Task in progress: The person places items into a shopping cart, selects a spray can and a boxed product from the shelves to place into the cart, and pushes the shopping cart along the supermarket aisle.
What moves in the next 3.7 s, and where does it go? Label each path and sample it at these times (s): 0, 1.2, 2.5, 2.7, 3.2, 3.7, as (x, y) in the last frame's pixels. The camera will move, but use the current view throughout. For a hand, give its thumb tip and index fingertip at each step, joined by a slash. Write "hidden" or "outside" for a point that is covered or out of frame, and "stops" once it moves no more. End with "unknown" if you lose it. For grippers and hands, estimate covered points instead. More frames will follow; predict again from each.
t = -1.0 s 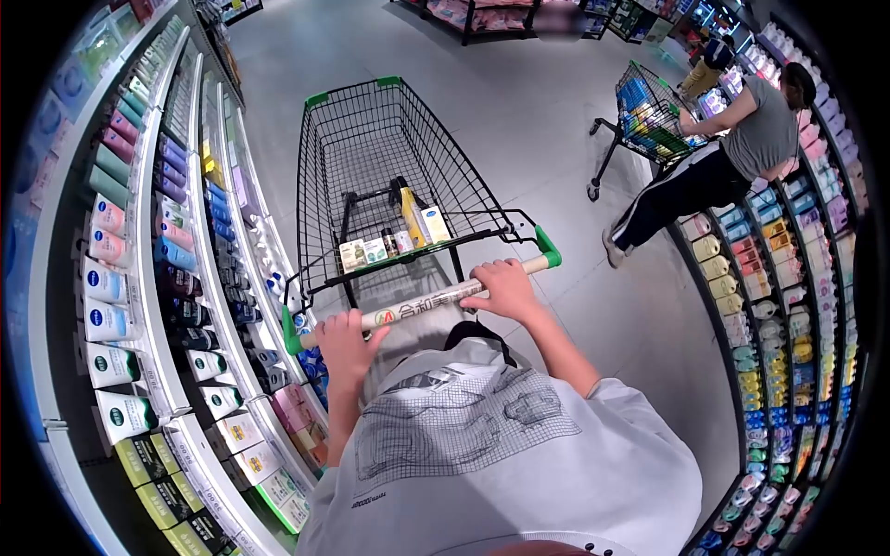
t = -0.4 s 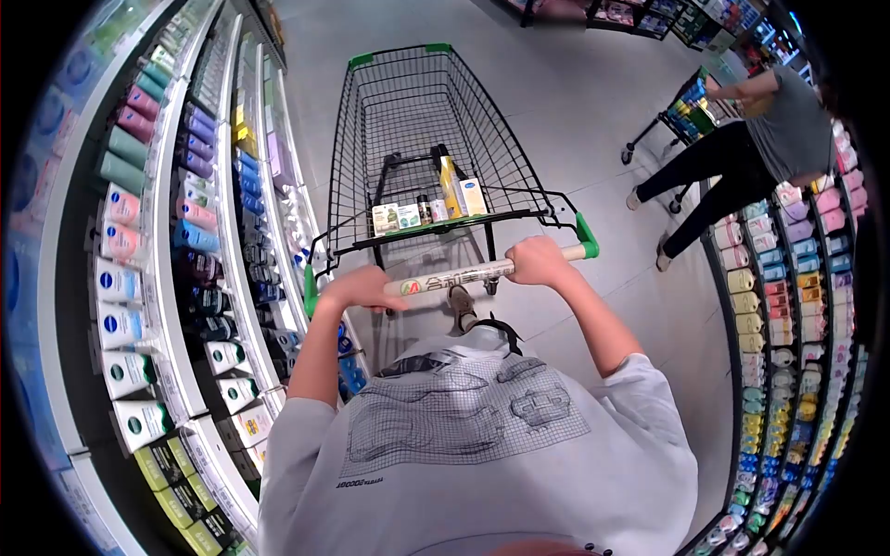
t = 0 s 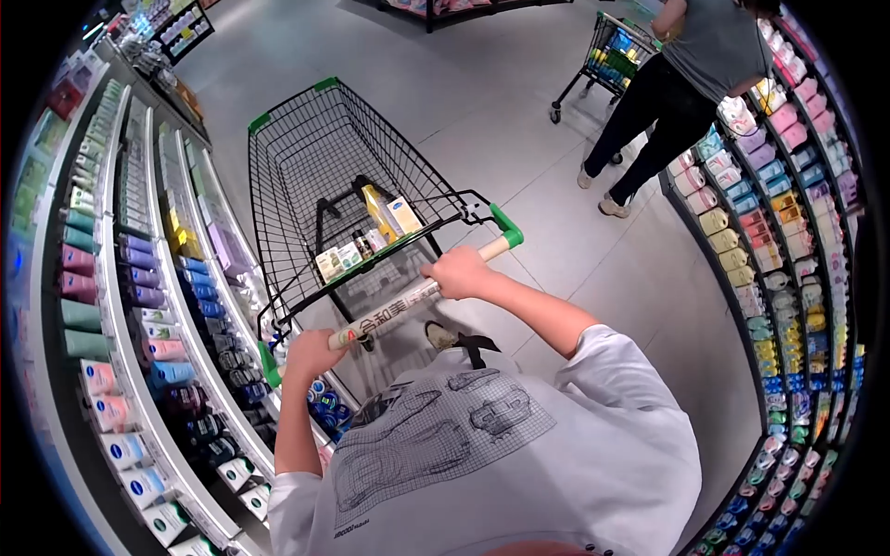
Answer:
black wire shopping cart with green corners: (350, 202) (277, 145) (257, 81) (253, 71) (233, 71) (209, 80)
left hand: (347, 348)/(334, 346) (292, 252)/(283, 253) (256, 145)/(252, 150) (249, 129)/(246, 134) (235, 111)/(235, 115) (217, 106)/(216, 109)
right hand: (444, 283)/(436, 277) (377, 195)/(379, 189) (324, 100)/(328, 98) (314, 90)/(319, 87) (295, 72)/(295, 66) (271, 69)/(271, 64)

